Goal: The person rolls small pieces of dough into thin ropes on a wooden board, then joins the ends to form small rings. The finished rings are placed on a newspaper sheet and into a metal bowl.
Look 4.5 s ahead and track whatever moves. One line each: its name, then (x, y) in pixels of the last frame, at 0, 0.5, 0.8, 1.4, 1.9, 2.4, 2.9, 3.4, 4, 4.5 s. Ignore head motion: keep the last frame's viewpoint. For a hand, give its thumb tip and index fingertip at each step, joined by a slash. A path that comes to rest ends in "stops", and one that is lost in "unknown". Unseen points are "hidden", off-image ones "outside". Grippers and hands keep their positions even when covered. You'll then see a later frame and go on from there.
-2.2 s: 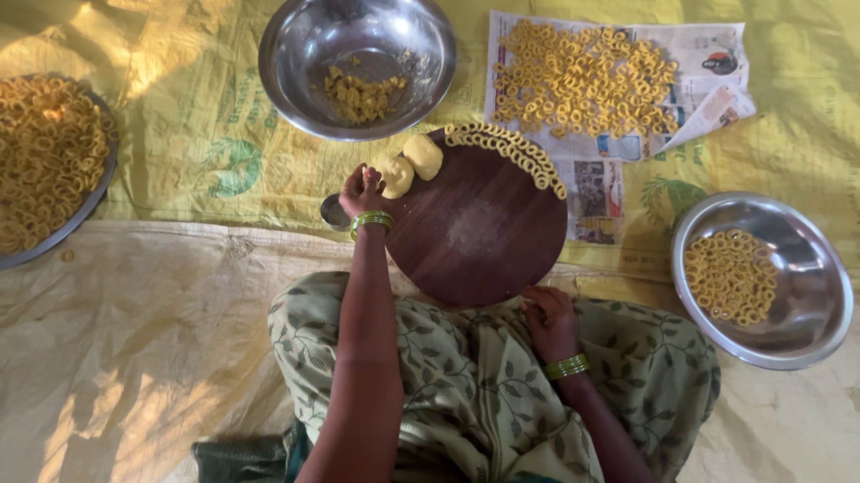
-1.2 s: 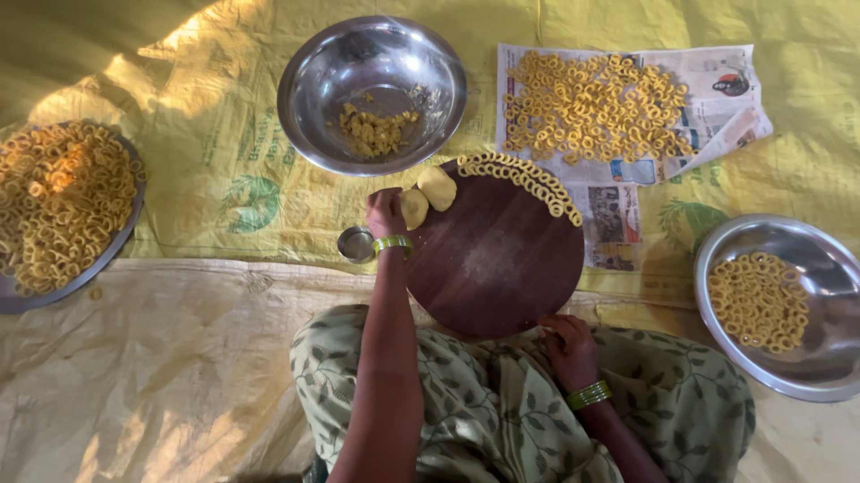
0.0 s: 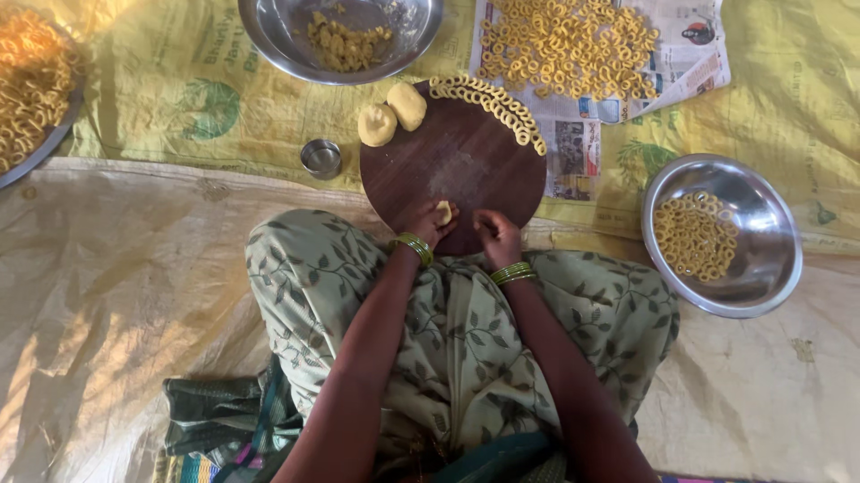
left hand: (448, 207)/(450, 198) (454, 209)/(458, 209) (453, 207)/(458, 209) (446, 197)/(454, 195) (447, 197)/(454, 192) (427, 192)/(439, 193) (429, 195)/(435, 191) (444, 199)/(448, 195) (441, 201)/(440, 192) (437, 204)/(443, 204)

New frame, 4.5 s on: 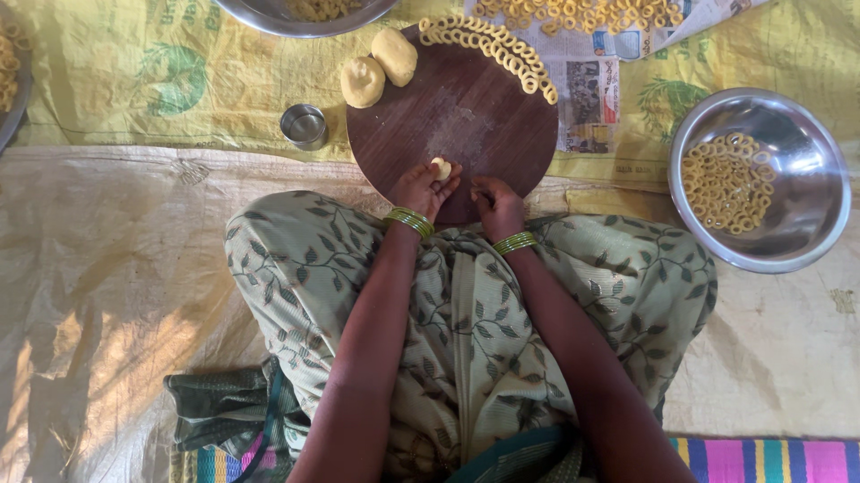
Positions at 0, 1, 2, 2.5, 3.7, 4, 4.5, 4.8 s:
small piece of yellow dough: (441, 168) (448, 181) (445, 191) (443, 196) (442, 172) (441, 165) (447, 160) (451, 156)
left hand: (435, 163)/(442, 162) (444, 157)/(459, 182) (442, 168)/(446, 176) (447, 180)/(449, 175) (406, 153)/(417, 182) (425, 154)/(441, 156) (389, 160)/(396, 187) (417, 162)/(433, 151)
right hand: (476, 195)/(477, 179) (473, 199)/(474, 184) (474, 199)/(474, 184) (474, 199)/(474, 185) (471, 200)/(473, 185) (472, 199)/(473, 184) (477, 195)/(480, 185) (500, 183)/(501, 172)

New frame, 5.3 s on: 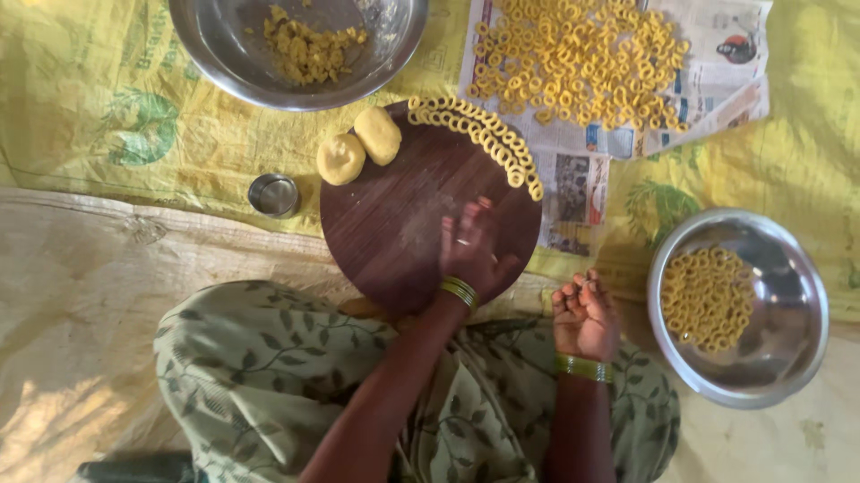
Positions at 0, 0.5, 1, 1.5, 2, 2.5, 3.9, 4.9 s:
left hand: (512, 259)/(488, 209) (489, 213)/(488, 169) (457, 288)/(462, 241) (540, 225)/(504, 181) (467, 184)/(437, 141) (475, 265)/(455, 220) (492, 165)/(464, 129) (488, 298)/(472, 245)
right hand: (591, 287)/(595, 272) (595, 280)/(595, 266) (617, 298)/(617, 283) (607, 288)/(608, 275) (603, 289)/(606, 275) (619, 296)/(619, 283) (601, 296)/(601, 283) (608, 290)/(608, 276)

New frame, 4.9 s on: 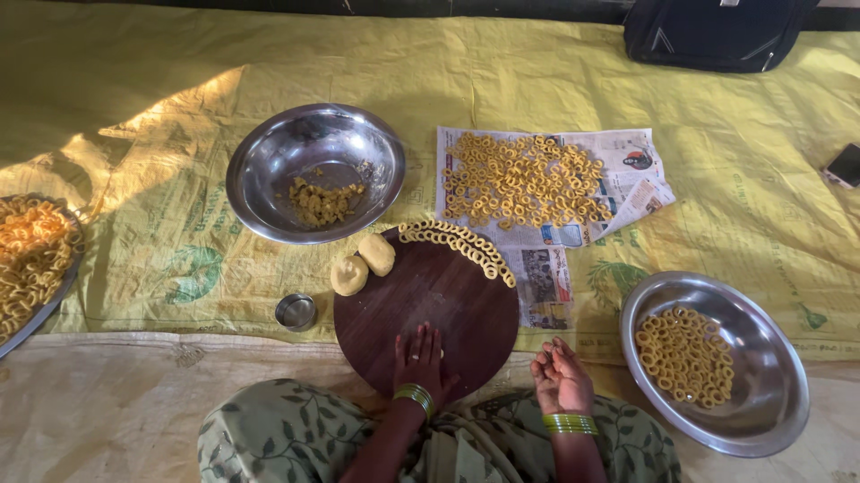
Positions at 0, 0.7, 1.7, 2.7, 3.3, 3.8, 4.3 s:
small piece of yellow dough: hidden hidden hidden (406, 342) (436, 349) (426, 340) (437, 347)
left hand: (456, 376)/(434, 330) (464, 301)/(439, 272) (460, 314)/(437, 278) (456, 363)/(444, 326) (440, 344)/(436, 326) (427, 337)/(419, 318) (439, 344)/(435, 323)
right hand: (559, 351)/(557, 340) (542, 349)/(539, 341) (519, 340)/(518, 332) (527, 334)/(527, 326) (527, 338)/(528, 329) (522, 338)/(523, 329) (520, 336)/(521, 329)

